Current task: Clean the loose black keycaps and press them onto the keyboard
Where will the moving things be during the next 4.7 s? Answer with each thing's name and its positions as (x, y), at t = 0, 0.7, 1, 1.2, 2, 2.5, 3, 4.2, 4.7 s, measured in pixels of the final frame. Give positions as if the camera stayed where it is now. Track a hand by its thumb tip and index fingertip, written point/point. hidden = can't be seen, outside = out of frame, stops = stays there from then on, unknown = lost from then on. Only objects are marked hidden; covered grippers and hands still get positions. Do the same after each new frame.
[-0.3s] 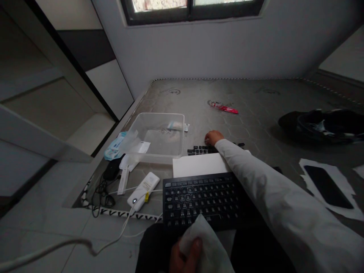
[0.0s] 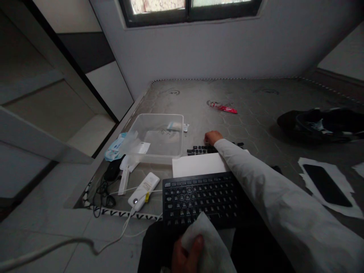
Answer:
white cleaning wipe: hidden (216, 271) outside (206, 272) outside (219, 270) (225, 254) (231, 271) (223, 264)
black keycap: (206, 143) (227, 240) outside outside hidden hidden hidden hidden hidden
right hand: (206, 140)/(207, 139) (235, 249)/(224, 235) outside outside outside outside/(236, 258) (240, 266)/(232, 249) outside/(230, 257) outside/(228, 260)

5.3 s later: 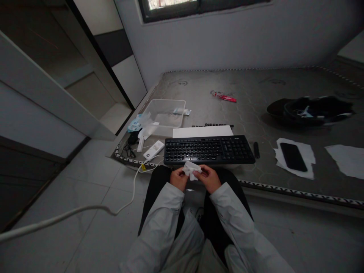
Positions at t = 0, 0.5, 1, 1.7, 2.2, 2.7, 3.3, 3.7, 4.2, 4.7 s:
white cleaning wipe: (192, 169) (191, 167) (190, 170) (191, 171) (189, 172) (185, 175) (179, 175) (177, 176) (177, 175) (181, 176)
black keycap: hidden hidden hidden (194, 172) (201, 162) (182, 146) stops
left hand: (192, 173)/(192, 168) (191, 169)/(189, 165) (191, 168)/(189, 165) (191, 170)/(189, 165) (187, 171)/(185, 168) (183, 173)/(182, 171) (177, 175)/(175, 172) (176, 175)/(174, 173) (176, 175)/(174, 173) (179, 176)/(178, 174)
right hand: (195, 173)/(195, 169) (197, 172)/(197, 162) (198, 170)/(195, 167) (196, 174)/(196, 170) (200, 167)/(202, 162) (181, 146)/(183, 144) stops

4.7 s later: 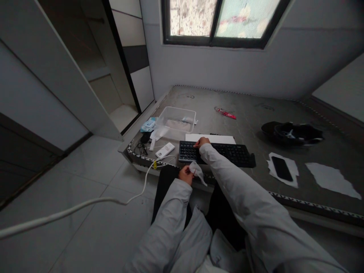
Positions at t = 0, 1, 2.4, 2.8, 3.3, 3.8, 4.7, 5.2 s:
white cleaning wipe: (197, 171) (207, 174) (214, 171) (213, 175) (207, 174) (204, 170) (206, 162) (206, 163)
left hand: (195, 170)/(194, 169) (202, 168)/(203, 169) (211, 167)/(210, 167) (213, 170)/(211, 171) (206, 170)/(206, 170) (201, 165)/(201, 166) (201, 157)/(201, 163) (201, 158)/(201, 163)
right hand: (194, 147)/(197, 146) (210, 169)/(209, 169) (220, 167)/(220, 164) (217, 170)/(217, 167) (212, 173)/(211, 171) (213, 169)/(212, 167) (212, 130)/(212, 129) (210, 130)/(210, 130)

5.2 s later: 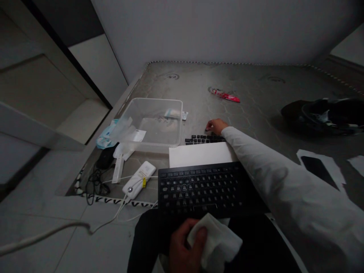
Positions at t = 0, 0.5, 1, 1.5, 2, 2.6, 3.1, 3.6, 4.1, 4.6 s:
white cleaning wipe: (216, 240) (214, 244) outside outside outside (225, 269) (223, 264) (221, 249) stops
black keycap: (206, 130) (242, 195) (218, 262) hidden hidden hidden hidden hidden hidden hidden
left hand: (204, 229)/(204, 230) (203, 241)/(205, 231) outside/(220, 270) outside/(219, 265) outside/(221, 247) (219, 264)/(214, 243) (219, 267)/(214, 245) (216, 260)/(214, 244) stops
right hand: (207, 130)/(208, 129) (243, 203)/(239, 193) outside/(220, 255) outside outside/(235, 251) (246, 262)/(226, 252) outside/(222, 255) (227, 267)/(218, 247) stops

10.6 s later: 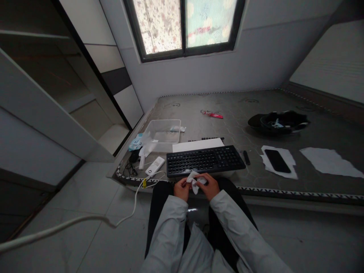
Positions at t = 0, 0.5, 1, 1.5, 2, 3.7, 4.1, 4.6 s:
white cleaning wipe: (194, 181) (192, 179) (191, 178) (189, 181) (187, 181) (191, 185) (189, 186) (195, 189)
black keycap: hidden (199, 175) (201, 173) (188, 161) (183, 156) hidden hidden hidden
left hand: (192, 181)/(192, 178) (189, 179)/(188, 177) (187, 180)/(186, 177) (184, 182)/(185, 179) (182, 183)/(183, 179) (186, 185)/(186, 182) (184, 185)/(186, 182) (186, 182)/(191, 182)
right hand: (197, 182)/(196, 178) (199, 178)/(200, 174) (202, 176)/(202, 173) (189, 161)/(190, 160) (183, 157)/(184, 156) (184, 158)/(186, 156) (194, 179)/(193, 177) (197, 190)/(197, 189)

